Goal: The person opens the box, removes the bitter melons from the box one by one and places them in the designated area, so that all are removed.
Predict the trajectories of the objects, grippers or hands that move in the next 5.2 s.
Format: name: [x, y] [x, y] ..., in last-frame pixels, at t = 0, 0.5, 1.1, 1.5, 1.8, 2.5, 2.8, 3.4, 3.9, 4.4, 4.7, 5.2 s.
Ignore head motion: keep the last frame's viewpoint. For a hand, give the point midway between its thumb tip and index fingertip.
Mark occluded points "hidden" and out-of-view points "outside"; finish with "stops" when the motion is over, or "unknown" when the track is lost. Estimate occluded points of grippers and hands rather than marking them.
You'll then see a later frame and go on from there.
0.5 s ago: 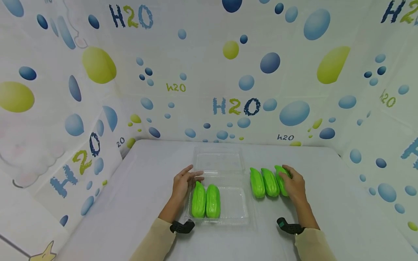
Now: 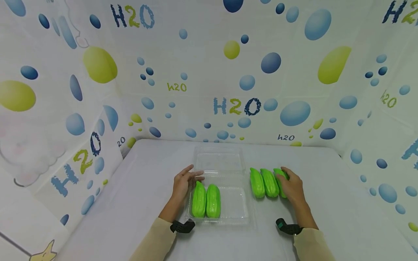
right hand: [275, 170] [275, 169] [276, 165] [273, 162] [270, 161] [258, 162] [252, 164] [240, 167] [234, 171] [227, 175] [223, 177] [216, 183]

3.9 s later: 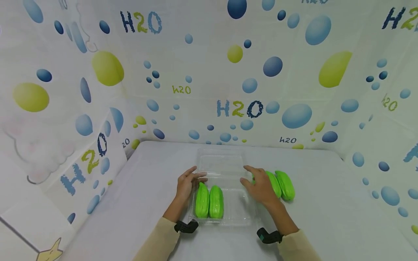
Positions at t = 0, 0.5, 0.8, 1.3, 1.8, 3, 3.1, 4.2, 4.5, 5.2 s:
right hand: [237, 172] [230, 176] [226, 178] [219, 184] [215, 186] [207, 199] [208, 199] [208, 196] [208, 198] [211, 196]

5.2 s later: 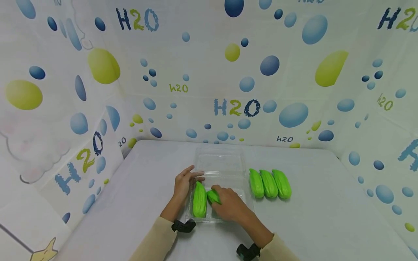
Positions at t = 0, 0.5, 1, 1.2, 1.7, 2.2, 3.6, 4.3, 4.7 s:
green bitter melon: [215, 199] [216, 197] [217, 194] [217, 194] [219, 193] [220, 190] [227, 186] [229, 183] [229, 182]
right hand: [208, 195] [208, 194] [209, 191] [209, 191] [210, 190] [212, 186] [218, 182] [220, 179] [220, 178]

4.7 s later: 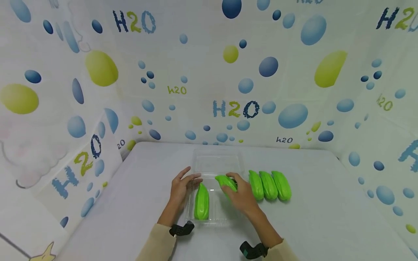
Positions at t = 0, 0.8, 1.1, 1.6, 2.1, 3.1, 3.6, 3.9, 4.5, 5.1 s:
green bitter melon: [229, 184] [240, 177] [243, 176] [248, 175] [256, 172] [269, 170] [277, 169] [284, 169] [293, 172] [295, 177]
right hand: [219, 179] [232, 171] [235, 169] [242, 167] [250, 164] [263, 162] [271, 161] [279, 161] [289, 163] [292, 169]

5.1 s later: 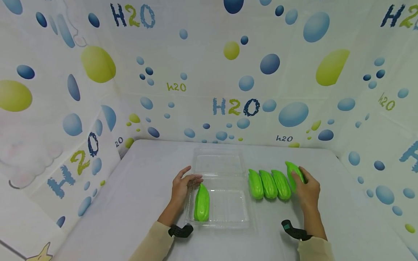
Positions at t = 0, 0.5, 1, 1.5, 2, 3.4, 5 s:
green bitter melon: [295, 176] [295, 179] [293, 182] [291, 184] [293, 186] stops
right hand: [293, 168] [293, 171] [291, 174] [291, 175] [293, 174] [282, 160] [215, 182]

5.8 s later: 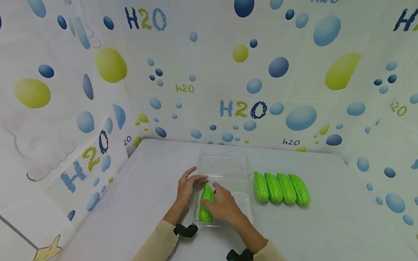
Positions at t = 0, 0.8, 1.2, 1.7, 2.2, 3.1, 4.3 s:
green bitter melon: [206, 204] [206, 203] [206, 202] [208, 201] [211, 193] [222, 187] [253, 176]
right hand: [203, 191] [199, 197] [200, 195] [201, 193] [205, 192] [213, 184] [244, 172]

